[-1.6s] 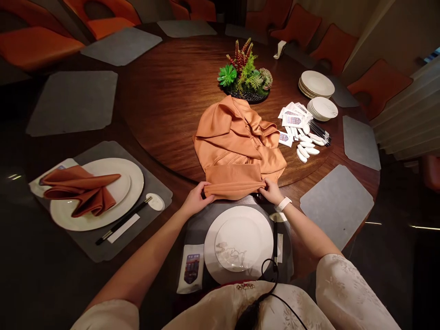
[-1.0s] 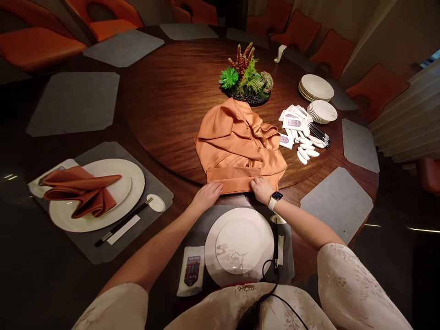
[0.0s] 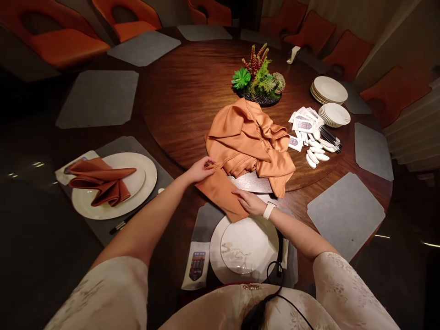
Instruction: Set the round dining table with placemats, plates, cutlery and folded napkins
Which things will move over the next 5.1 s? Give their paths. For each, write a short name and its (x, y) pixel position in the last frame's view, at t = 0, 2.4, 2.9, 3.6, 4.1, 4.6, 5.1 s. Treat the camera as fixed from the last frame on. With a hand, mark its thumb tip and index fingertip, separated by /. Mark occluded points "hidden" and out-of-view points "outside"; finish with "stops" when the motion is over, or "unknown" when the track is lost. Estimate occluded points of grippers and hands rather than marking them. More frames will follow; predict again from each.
orange cloth napkin: (221, 192) (217, 185) (222, 150) (249, 165) (254, 152) (245, 161) (240, 157)
left hand: (217, 169)/(215, 164) (212, 184)/(210, 179) (221, 152)/(219, 149) (245, 169)/(248, 168) (250, 156)/(247, 159) (242, 146)/(239, 148) (234, 148)/(232, 146)
right hand: (239, 198)/(231, 193) (220, 180)/(215, 174) (233, 154)/(229, 148) (256, 167)/(254, 158) (262, 154)/(259, 149) (256, 164)/(251, 161) (253, 162)/(253, 158)

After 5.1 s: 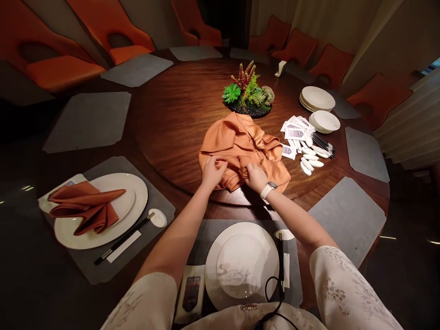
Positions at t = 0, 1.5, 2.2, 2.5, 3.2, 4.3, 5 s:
orange cloth napkin: (232, 171) (249, 275) (244, 272) (242, 267) (241, 272) (240, 261) (240, 261)
round wooden lazy Susan: (239, 119) (239, 119) (239, 119) (239, 119) (239, 119) (239, 119) (253, 127)
left hand: (226, 162)/(223, 160) (242, 276)/(241, 263) (217, 273)/(216, 260) (212, 269)/(212, 261) (209, 275)/(211, 263) (253, 247)/(251, 232) (308, 200)/(300, 199)
right hand: (246, 175)/(245, 170) (258, 278)/(256, 278) (271, 268)/(262, 267) (274, 265)/(269, 266) (279, 275)/(278, 267) (278, 304)/(282, 275) (378, 248)/(372, 244)

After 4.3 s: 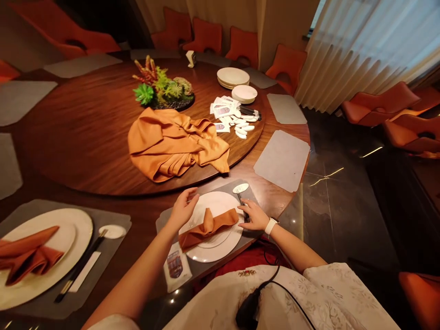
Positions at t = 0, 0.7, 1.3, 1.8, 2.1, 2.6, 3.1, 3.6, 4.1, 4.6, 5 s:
large white plate: (233, 75) (233, 75) (233, 75) (238, 82) (237, 84) (270, 72) (297, 139) (282, 157) stops
round wooden lazy Susan: (155, 112) (182, 115) (180, 114) (190, 110) stops
left hand: (199, 196)/(198, 191) (246, 154)/(243, 157) (233, 163)/(232, 163) (268, 135)/(267, 142) (283, 120)/(280, 126) (292, 121)/(288, 124) (295, 143)/(291, 146) (291, 165)/(287, 167) (290, 170)/(287, 174) (286, 169)/(283, 175) (284, 138)/(280, 146)
right hand: (241, 226)/(238, 208) (301, 162)/(297, 162) (280, 127)/(279, 127) (256, 81)/(255, 85) (253, 83)/(253, 86) (283, 60)/(282, 63) (289, 112)/(289, 118) (295, 141)/(287, 139) (292, 142)/(287, 140) (276, 120)/(276, 120) (255, 100)/(257, 99)

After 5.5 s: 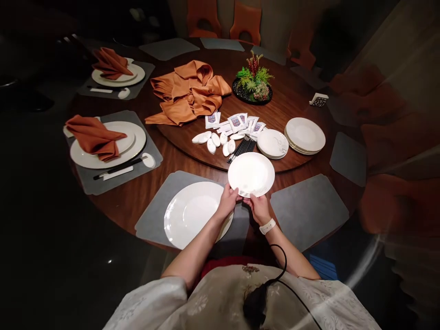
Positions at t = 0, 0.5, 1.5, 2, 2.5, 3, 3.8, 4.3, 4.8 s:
small white patterned plate: (251, 174) (208, 207) (197, 211) stops
large white plate: (305, 134) (305, 134) (305, 134) (313, 141) (322, 149) (319, 210) (313, 211) (309, 209) (307, 208)
small white patterned plate: (273, 142) (273, 142) (273, 142) (273, 142) (277, 147) (278, 197) (309, 205) (307, 204) (304, 203)
left hand: (240, 188)/(237, 185) (189, 206)/(192, 201) (193, 205)/(192, 199) (279, 161)/(265, 163) (279, 159)/(275, 159) (277, 212)/(275, 212) (306, 210)/(303, 213) (303, 212)/(300, 211) (298, 212)/(290, 208)
right hand: (249, 194)/(249, 189) (220, 217)/(226, 217) (254, 195)/(256, 199) unknown

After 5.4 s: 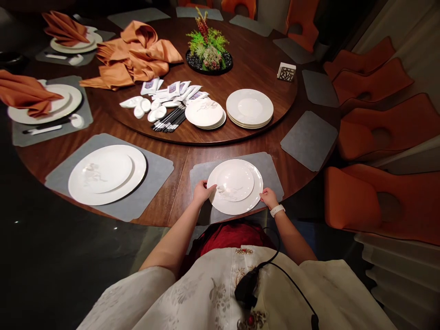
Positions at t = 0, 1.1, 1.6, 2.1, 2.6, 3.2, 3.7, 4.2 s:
round wooden lazy Susan: (201, 77) (201, 77) (208, 79) (205, 79) (201, 77) (191, 70) (185, 68) (185, 68)
white oval chopstick rest: hidden hidden hidden hidden hidden (153, 103) (153, 103) (164, 105)
left hand: (216, 185)/(210, 183) (206, 183)/(204, 182) (153, 153)/(157, 155) (139, 108)/(136, 104) (150, 114)/(148, 109) (165, 144)/(163, 134) (171, 134)/(174, 135) (181, 129)/(186, 123)
right hand: (260, 194)/(261, 194) (251, 185)/(255, 190) (202, 149)/(202, 139) (211, 138)/(211, 136) (229, 136)/(230, 133) (222, 147)/(227, 140) (208, 145)/(214, 141) (196, 129)/(196, 124)

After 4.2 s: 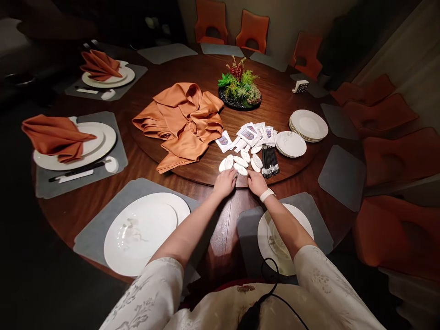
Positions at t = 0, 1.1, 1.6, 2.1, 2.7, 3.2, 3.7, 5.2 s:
white oval chopstick rest: (240, 170) (203, 215) (202, 220) stops
pair of black chopsticks: hidden (267, 160) (266, 162) (212, 223) (201, 236) (194, 236) (190, 242) (190, 242)
left hand: (235, 179)/(237, 170) (216, 218)/(222, 216) (229, 240)/(234, 233) (213, 242)/(215, 240) (182, 262)/(185, 263) (180, 264)/(178, 257) (170, 272)/(170, 267) (170, 254)/(171, 251)
right hand: (250, 178)/(247, 172) (261, 176)/(263, 175) (260, 181)/(261, 181) (206, 261)/(214, 256) (210, 231)/(212, 221) (210, 227)/(210, 223) (210, 228)/(210, 225) (242, 159)/(242, 158)

